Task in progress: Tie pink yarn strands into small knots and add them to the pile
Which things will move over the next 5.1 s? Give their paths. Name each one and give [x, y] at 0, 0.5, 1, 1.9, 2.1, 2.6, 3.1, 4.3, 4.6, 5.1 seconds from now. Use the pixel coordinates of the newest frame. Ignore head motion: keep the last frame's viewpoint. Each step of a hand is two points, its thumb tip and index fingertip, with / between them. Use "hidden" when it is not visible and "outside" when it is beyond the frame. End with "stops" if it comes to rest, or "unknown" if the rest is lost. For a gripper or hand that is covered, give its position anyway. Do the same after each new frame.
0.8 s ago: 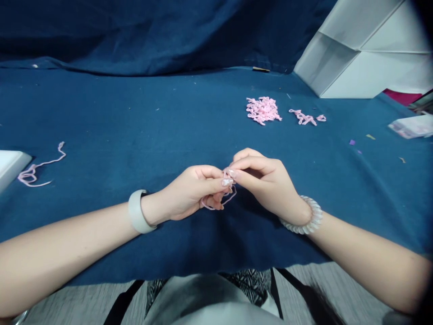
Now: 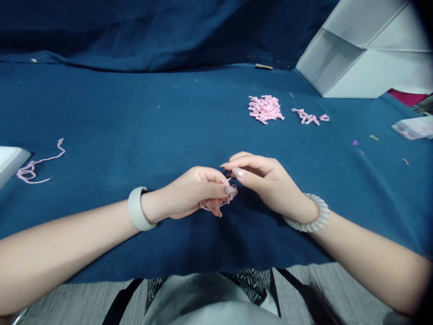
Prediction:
pink yarn strand: [228, 190] [231, 198] [234, 196] [231, 200] [231, 201] [232, 178] [211, 152] [218, 161] [217, 162] [226, 164]
left hand: [238, 191]/[228, 197] [242, 211]/[228, 216] [238, 192]/[233, 193] [240, 200]/[236, 205] [237, 195]/[240, 201] [230, 185]/[233, 186] [203, 132]/[196, 144] [199, 142]/[196, 150] [195, 139]/[192, 146] [199, 142]/[195, 153]
right hand: [230, 172]/[222, 172] [227, 208]/[214, 202] [230, 186]/[234, 186] [228, 190]/[236, 188] [232, 189]/[238, 187] [220, 193]/[216, 149] [231, 169]/[221, 174] [245, 160]/[248, 171] [252, 170]/[257, 190] [257, 169]/[265, 180]

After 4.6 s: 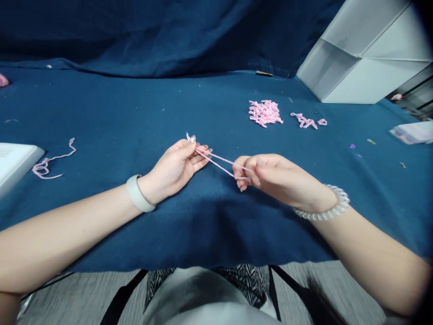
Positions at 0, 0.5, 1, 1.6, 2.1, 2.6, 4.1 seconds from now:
pink yarn strand: [218, 161] [226, 164] [229, 170] [235, 159] [216, 166] [230, 185] [232, 185]
left hand: [198, 140]/[195, 146] [201, 143]/[198, 152] [211, 148]/[196, 156] [219, 144]/[203, 151] [207, 125]/[207, 132] [241, 177]/[234, 184] [243, 187]/[231, 196]
right hand: [250, 168]/[255, 187] [255, 168]/[263, 179] [270, 167]/[274, 181] [258, 146]/[260, 150] [239, 165]/[239, 168] [242, 171]/[246, 178] [231, 187]/[223, 185]

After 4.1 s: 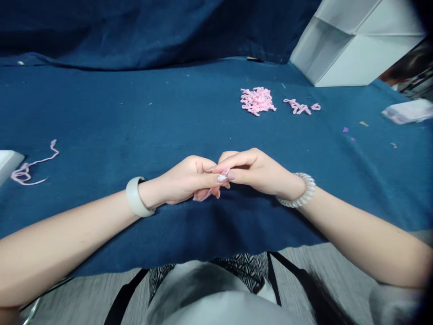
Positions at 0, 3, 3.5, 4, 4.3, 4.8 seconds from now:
pink yarn strand: [222, 178] [219, 191] [223, 186] [216, 167] [208, 163] [209, 160]
left hand: [233, 178]/[223, 189] [229, 197]/[221, 198] [230, 191]/[224, 194] [220, 161]/[223, 168] [212, 152]/[215, 156] [212, 153]/[215, 156]

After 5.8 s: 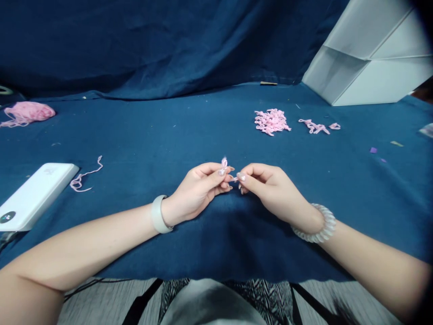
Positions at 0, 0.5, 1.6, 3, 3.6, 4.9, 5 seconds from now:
pink yarn strand: [229, 176] [227, 184] [244, 182] [236, 208] [234, 176] [237, 187] [236, 187]
left hand: [228, 170]/[231, 171] [229, 173]/[230, 177] [231, 201]/[256, 200] [243, 205]/[247, 216] [232, 169]/[235, 162] [240, 184]/[227, 179] [239, 183]/[225, 179]
right hand: [236, 176]/[241, 188] [239, 175]/[236, 175] [243, 167]/[246, 178] [232, 183]/[240, 197] [238, 170]/[239, 181] [237, 181]/[238, 189] [236, 180]/[237, 187]

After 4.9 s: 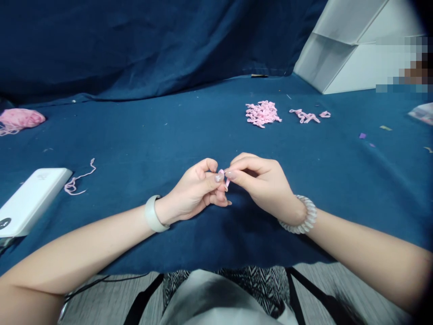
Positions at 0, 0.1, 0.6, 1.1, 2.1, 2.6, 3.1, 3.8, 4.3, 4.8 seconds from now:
pink yarn strand: [225, 180] [225, 180] [230, 191] [231, 183] [218, 173] [225, 178] [227, 178] [225, 182] [227, 184] [224, 175]
left hand: [226, 176]/[216, 173] [225, 175]/[215, 173] [228, 180]/[216, 175] [231, 186]/[218, 182] [218, 170]/[206, 172] [227, 178]/[214, 178] [229, 180]/[225, 179] [236, 189]/[228, 190] [228, 184]/[220, 185] [226, 175]/[218, 176]
right hand: [225, 173]/[226, 181] [224, 173]/[226, 180] [220, 175]/[226, 184] [229, 166]/[237, 178] [225, 174]/[229, 182] [230, 171]/[235, 179] [233, 171]/[232, 179] [226, 175]/[224, 175] [222, 179]/[234, 195] [227, 171]/[231, 180]

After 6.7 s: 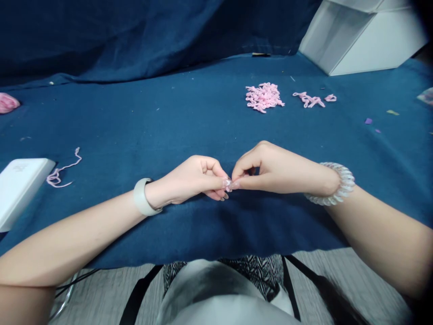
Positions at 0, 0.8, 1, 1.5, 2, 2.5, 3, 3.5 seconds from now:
pink yarn strand: [228, 186] [225, 188] [222, 187] [219, 196] [219, 188] [218, 181] [225, 164] [227, 164]
left hand: [233, 183]/[225, 182] [231, 188]/[225, 188] [232, 188]/[223, 184] [228, 158]/[220, 168] [225, 163]/[218, 170] [210, 149]/[207, 149] [224, 163]/[224, 162] [226, 167]/[226, 168]
right hand: [232, 184]/[236, 191] [227, 191]/[238, 191] [223, 190]/[228, 187] [224, 196]/[232, 202] [226, 187]/[234, 195] [218, 182]/[234, 190] [225, 162]/[232, 172] [225, 162]/[234, 172]

